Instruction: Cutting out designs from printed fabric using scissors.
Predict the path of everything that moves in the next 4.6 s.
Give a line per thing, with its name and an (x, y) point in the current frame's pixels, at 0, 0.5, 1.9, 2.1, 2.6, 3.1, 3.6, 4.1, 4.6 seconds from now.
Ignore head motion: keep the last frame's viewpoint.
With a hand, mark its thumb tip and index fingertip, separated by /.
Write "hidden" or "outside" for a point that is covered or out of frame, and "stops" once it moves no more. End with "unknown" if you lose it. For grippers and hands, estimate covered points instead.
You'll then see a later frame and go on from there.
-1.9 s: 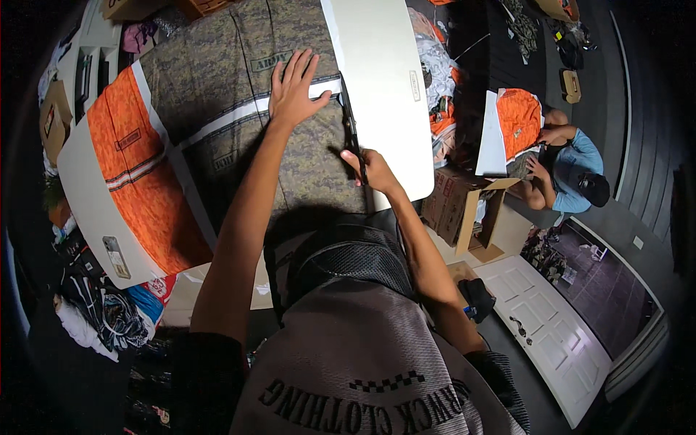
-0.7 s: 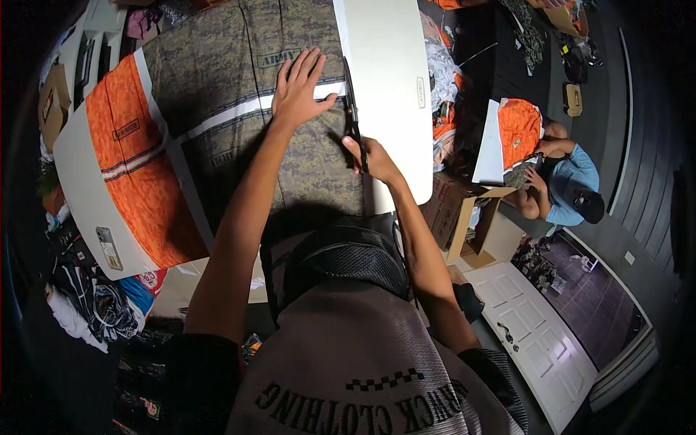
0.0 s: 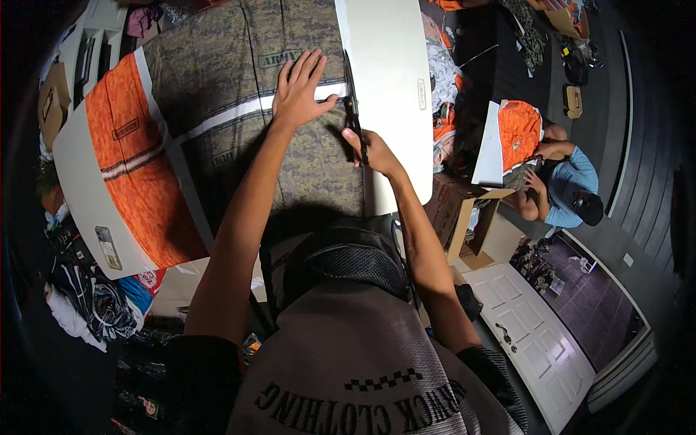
large black scissors: (355, 108) (353, 105) (350, 95) (350, 90) (350, 89) (348, 84) (348, 79) (348, 86) (335, 126)
right hand: (342, 133)/(353, 154) (342, 130)/(352, 151) (337, 117)/(348, 141) (336, 111)/(346, 137) (337, 111)/(348, 136) (334, 106)/(344, 132) (333, 100)/(343, 125) (335, 107)/(343, 131) (326, 162)/(339, 168)

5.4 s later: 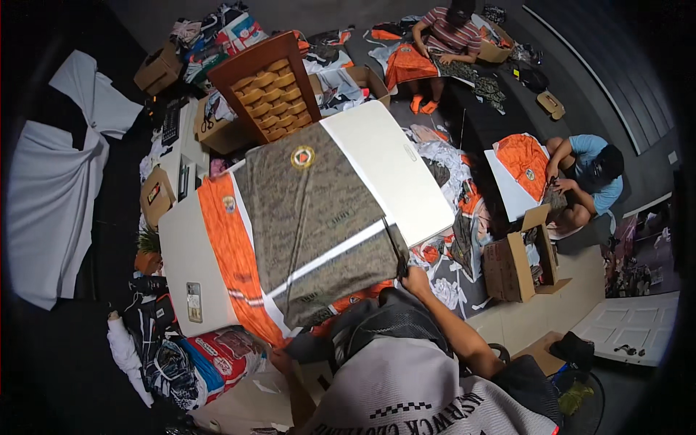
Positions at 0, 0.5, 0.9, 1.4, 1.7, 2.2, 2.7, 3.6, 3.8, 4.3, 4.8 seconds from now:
large black scissors: (397, 252) (420, 312) (443, 346) (424, 307) (413, 298) (418, 275) (421, 274) (411, 265) stops
camouflage and orange printed fabric: (299, 234) (304, 246) (304, 246) (306, 240) (314, 234) (322, 232) stops
left hand: (286, 340)/(285, 340) (317, 347)/(319, 347) (326, 329)/(329, 327) (341, 215)/(342, 210) (350, 183)/(347, 173) (343, 163)/(337, 151) (340, 164)/(333, 156) (347, 152)/(339, 139) stops
right hand: (401, 277)/(409, 275) (414, 324)/(425, 329) (435, 348)/(437, 359) (417, 329)/(422, 336) (408, 322)/(414, 328) (423, 299)/(428, 301) (426, 296)/(430, 295) (412, 286)/(426, 288) (410, 285)/(424, 289) stops

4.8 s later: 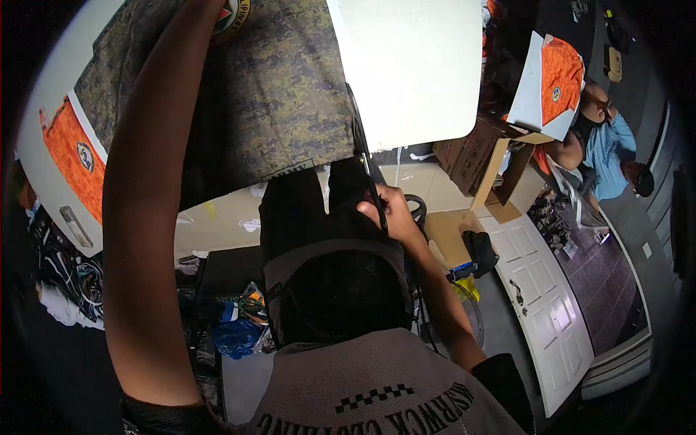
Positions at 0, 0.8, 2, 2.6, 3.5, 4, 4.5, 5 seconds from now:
large black scissors: (364, 159) (363, 155) hidden (361, 136) (361, 136) (360, 133) (362, 132) (362, 125)

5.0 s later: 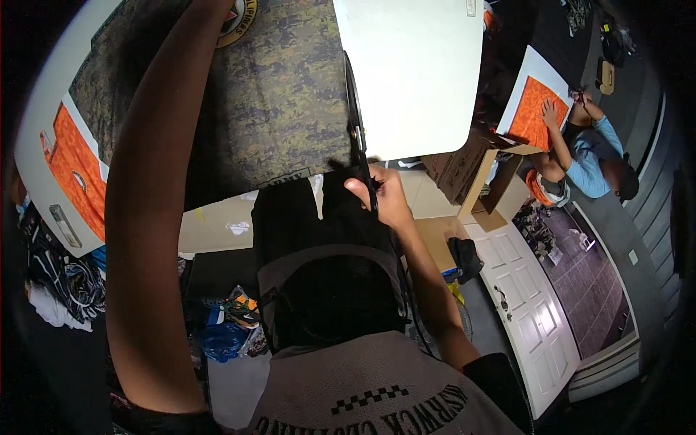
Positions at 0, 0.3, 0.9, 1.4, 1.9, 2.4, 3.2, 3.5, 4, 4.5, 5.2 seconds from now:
large black scissors: (359, 135) (363, 132) (361, 125) (361, 119) (359, 113) (356, 101) (355, 89) (355, 81) (351, 82) (348, 62) (343, 52)
right hand: (348, 184)/(364, 194) (351, 180)/(365, 191) (348, 174)/(365, 188) (348, 169)/(365, 181) (346, 163)/(358, 175) (343, 148)/(360, 165) (342, 139)/(362, 161) (338, 128)/(357, 149) (337, 127)/(354, 150) (330, 111)/(353, 135) (327, 99)/(351, 126)

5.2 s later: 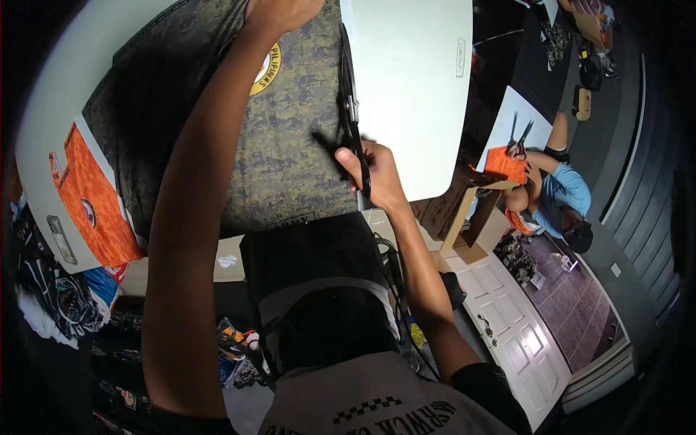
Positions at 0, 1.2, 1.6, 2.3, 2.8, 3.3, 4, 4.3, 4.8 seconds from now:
large black scissors: (351, 109) (353, 88) (348, 86) (350, 77) (347, 65) (347, 60) (343, 45) (344, 45) (339, 26)
left hand: (313, 2)/outside outside outside outside unknown
right hand: (336, 152)/(355, 177) (334, 130)/(351, 155) (334, 130)/(349, 156) (329, 120)/(347, 142) (326, 109)/(343, 134) (326, 99)/(344, 125) (321, 81)/(337, 112) (324, 80)/(338, 110) (316, 59)/(331, 92)

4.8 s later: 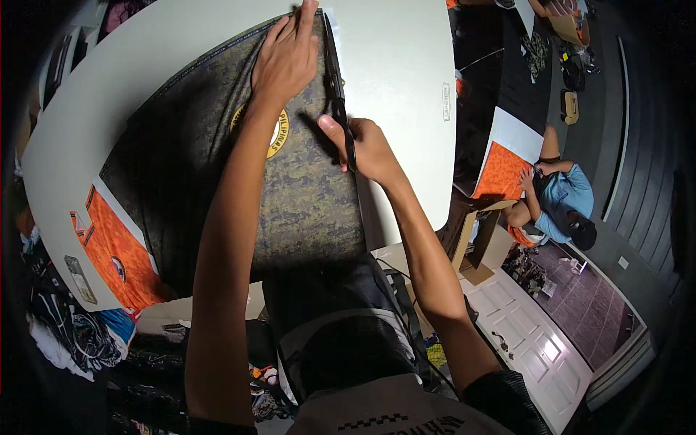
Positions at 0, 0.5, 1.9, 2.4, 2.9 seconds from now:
large black scissors: (337, 88) (336, 87) (414, 136) (370, 202) (381, 280)
camouflage and orange printed fabric: (249, 187) (249, 187) (236, 177) (216, 198) (219, 202)
right hand: (320, 123)/(335, 150) (320, 121)/(335, 147) (406, 163)/(407, 190) (368, 241)/(380, 256) (365, 284)/(360, 296)

